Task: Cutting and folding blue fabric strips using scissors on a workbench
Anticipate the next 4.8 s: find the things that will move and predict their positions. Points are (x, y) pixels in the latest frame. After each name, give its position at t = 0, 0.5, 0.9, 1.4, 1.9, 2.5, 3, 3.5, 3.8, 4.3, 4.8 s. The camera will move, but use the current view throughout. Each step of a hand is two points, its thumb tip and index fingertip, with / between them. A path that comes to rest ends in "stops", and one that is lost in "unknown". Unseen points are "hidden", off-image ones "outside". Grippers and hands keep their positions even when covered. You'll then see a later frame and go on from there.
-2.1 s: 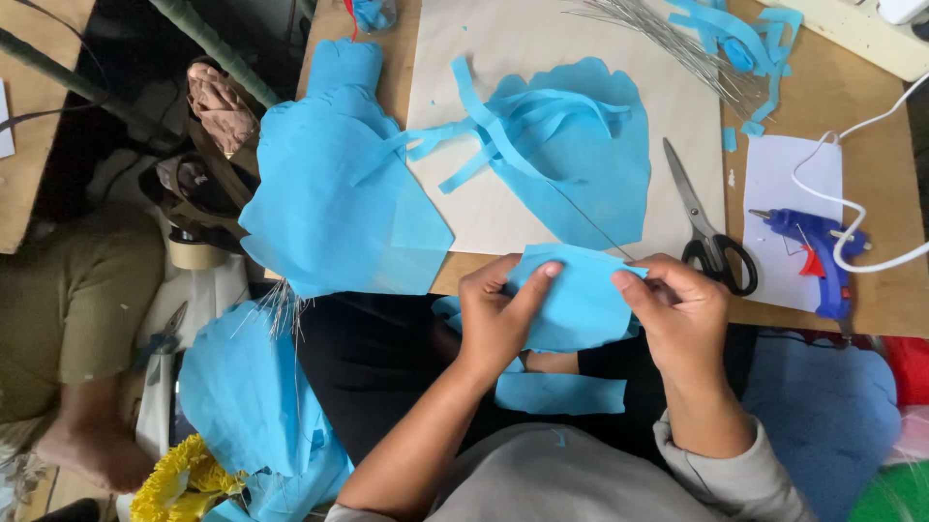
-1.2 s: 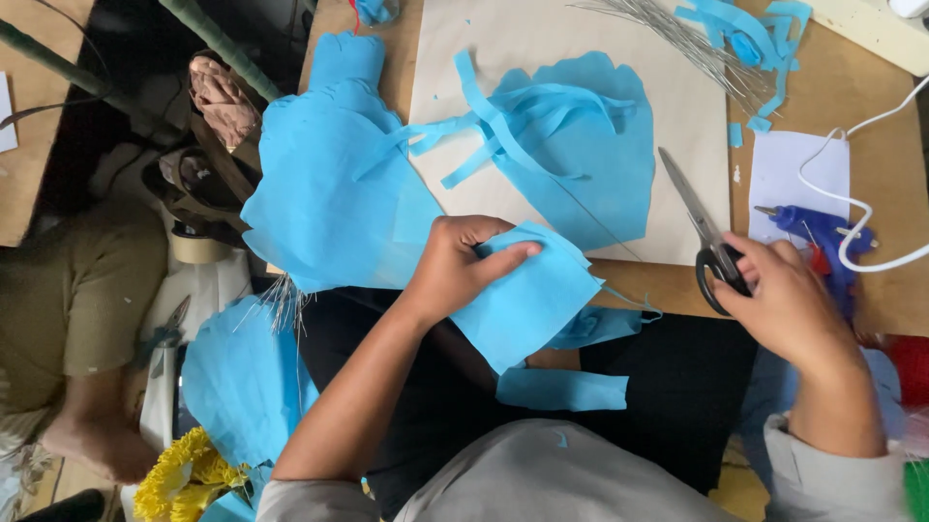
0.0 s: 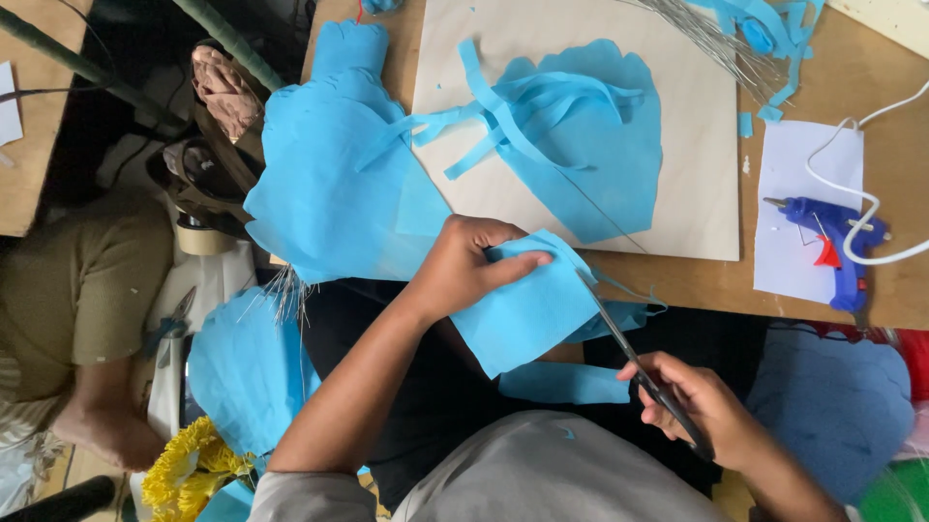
folded light blue fabric piece: (525, 307) (537, 314) (545, 327) (549, 337) (554, 351) (563, 363) (580, 297) (568, 292) (583, 288) (580, 297) (589, 311)
black-handled scissors: (639, 368) (645, 370) (642, 369) (642, 370) (639, 370) (649, 379) (716, 236) (679, 216) (688, 192) stops
left hand: (542, 263)/(532, 256) (553, 273)/(534, 279) (559, 284)/(550, 279) (567, 296)/(534, 303) (578, 312)/(549, 317) (593, 325)/(549, 326) (549, 275)/(545, 261) (532, 268)/(528, 261) (558, 264)/(555, 256) (549, 267)/(551, 276) (581, 297)/(575, 243)
right hand: (638, 413)/(625, 376) (639, 418)/(626, 376) (632, 410)/(623, 377) (631, 417)/(624, 380) (630, 415)/(626, 374) (630, 414)/(628, 378) (699, 283)/(749, 246) (677, 261)/(701, 224) (601, 290)/(610, 274) (601, 276)/(619, 296) (598, 289)/(616, 288)

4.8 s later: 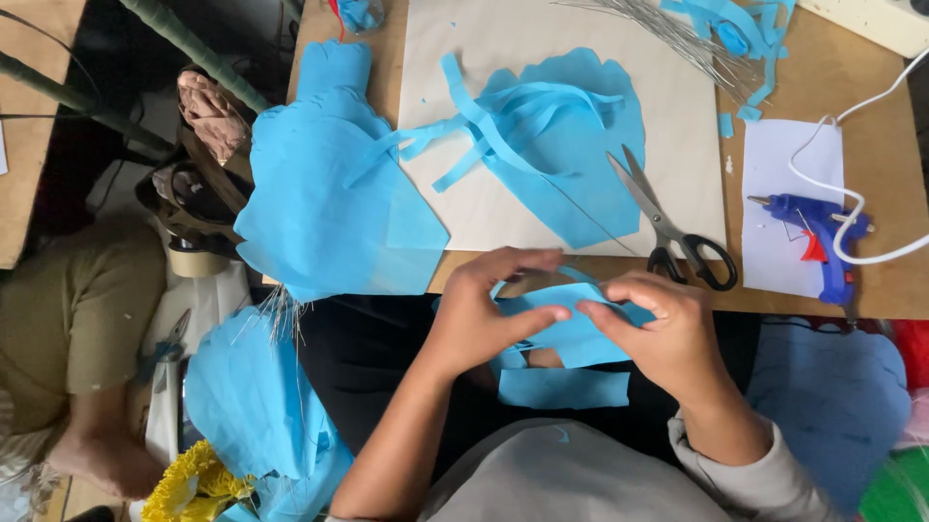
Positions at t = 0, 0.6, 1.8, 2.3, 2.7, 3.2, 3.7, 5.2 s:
folded light blue fabric piece: (575, 326) (566, 296) (600, 290) (602, 299) (604, 302) (599, 304) (589, 306) (599, 313)
left hand: (566, 314)/(557, 261) (500, 262)/(491, 261) (526, 273)/(529, 276) (509, 272)/(521, 282) (509, 274)/(515, 265) (510, 280)/(514, 270) (499, 266)/(504, 266) (619, 367)/(613, 305)
right hand: (583, 303)/(601, 302) (632, 292)/(656, 259) (682, 245)/(696, 245) (697, 261)/(717, 268) (702, 270)/(724, 271) (679, 273)/(688, 274) (665, 300)/(677, 294) (603, 306)/(640, 302)

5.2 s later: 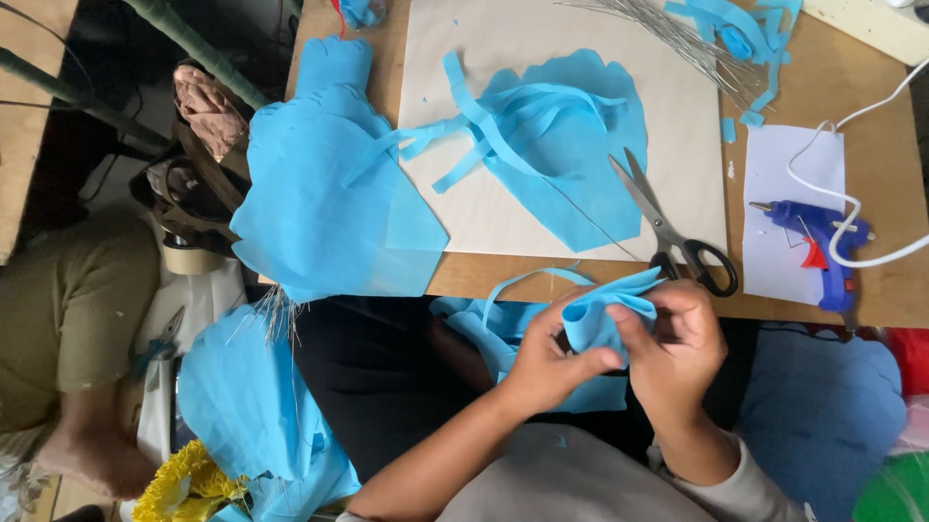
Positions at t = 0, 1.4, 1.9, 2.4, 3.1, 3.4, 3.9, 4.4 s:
folded light blue fabric piece: (602, 315) (595, 308) (595, 317) (599, 319) (598, 331) (603, 319) (615, 294) (598, 335)
left hand: (622, 370)/(616, 306) (533, 286)/(523, 310) (558, 298)/(547, 306) (549, 286)/(541, 323) (512, 282)/(535, 280) (520, 268)/(524, 254) (591, 327)/(607, 284) (584, 319)/(593, 326)
right hand: (606, 307)/(643, 304) (666, 287)/(679, 265) (645, 291)/(659, 273) (653, 283)/(663, 281) (665, 301)/(676, 295) (673, 295)/(687, 294) (602, 332)/(611, 328) (608, 310)/(611, 305)

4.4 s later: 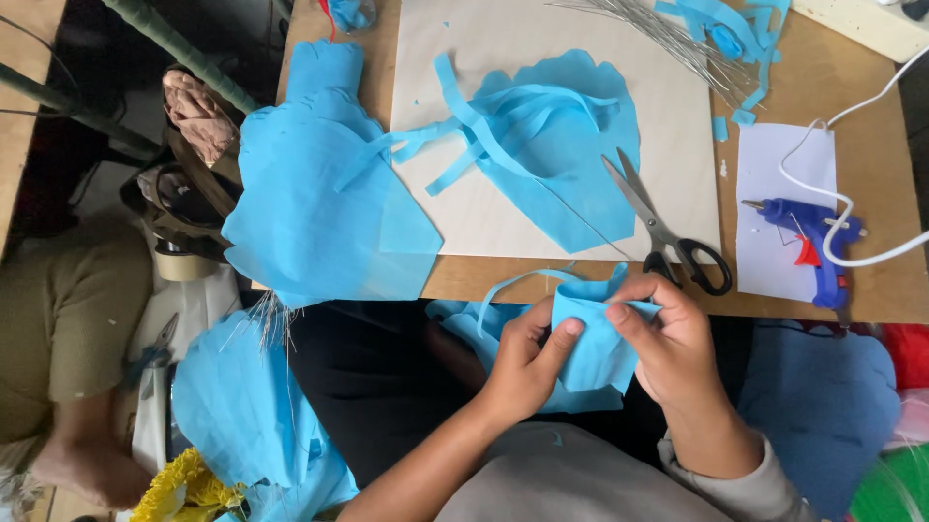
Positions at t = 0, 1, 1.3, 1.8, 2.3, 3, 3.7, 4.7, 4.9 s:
left hand: (579, 320)/(588, 328) (547, 314)/(550, 355) (555, 313)/(557, 350) (546, 313)/(553, 348) (570, 329)/(557, 320) (569, 312)/(571, 305) (577, 320)/(569, 310) (580, 304)/(553, 247) (580, 297)/(580, 306)
right hand: (603, 311)/(606, 306) (615, 306)/(634, 301) (614, 307)/(632, 304) (615, 309)/(634, 312) (625, 320)/(644, 320) (626, 319)/(647, 324) (629, 319)/(651, 324) (629, 307)/(672, 317) (620, 304)/(662, 308)

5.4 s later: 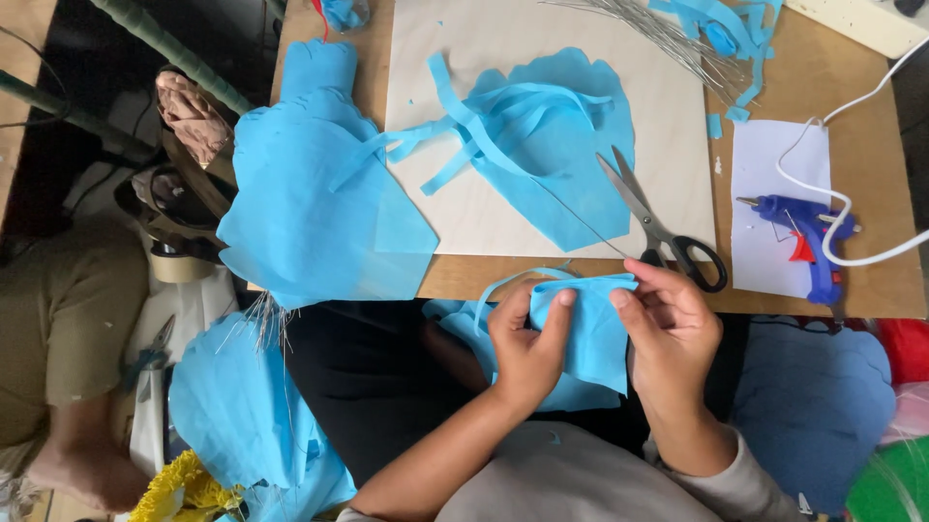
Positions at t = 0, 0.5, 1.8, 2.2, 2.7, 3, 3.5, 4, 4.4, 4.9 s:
left hand: (574, 286)/(566, 307) (573, 292)/(563, 316) (567, 296)/(559, 280) (555, 278)/(571, 294) (585, 297)/(585, 282) (582, 301)/(581, 290) (579, 298)/(582, 300) (574, 296)/(577, 303) (575, 290)/(572, 303) (569, 282)/(564, 294)
right hand: (606, 294)/(631, 263) (605, 294)/(627, 263) (597, 316)/(596, 314) (591, 311)/(588, 314) (596, 287)/(601, 305) (589, 288)/(618, 286) (582, 293)/(600, 284) (584, 298)/(601, 290) (574, 298)/(593, 300) (578, 293)/(574, 303)

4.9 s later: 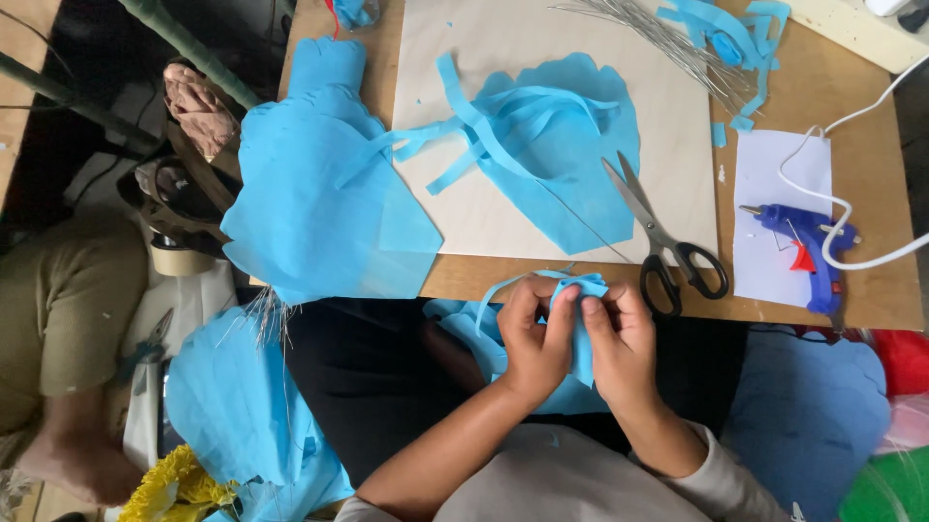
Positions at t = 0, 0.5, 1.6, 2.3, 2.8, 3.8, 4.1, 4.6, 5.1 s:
folded light blue fabric piece: (581, 328) (593, 336) (544, 288) (515, 254) (521, 252) (537, 280) (542, 283) (550, 291) (556, 293)
black-handled scissors: (658, 239) (658, 239) (654, 238) (655, 244) (613, 339) (598, 327) (600, 327) (603, 323) (605, 313)
left hand: (577, 285)/(571, 297) (601, 297)/(593, 312) (557, 269)/(557, 270) (528, 233)/(525, 238) (538, 234)/(531, 240) (558, 262)/(546, 268) (567, 268)/(555, 274) (577, 277)/(568, 281) (583, 278)/(571, 286)
right hand: (584, 297)/(580, 306) (616, 281)/(620, 291) (669, 263)/(684, 244) (666, 288)/(673, 241) (634, 385)/(599, 346) (596, 365)/(583, 335) (599, 366)/(583, 331) (598, 366)/(585, 328) (601, 352)/(589, 320)

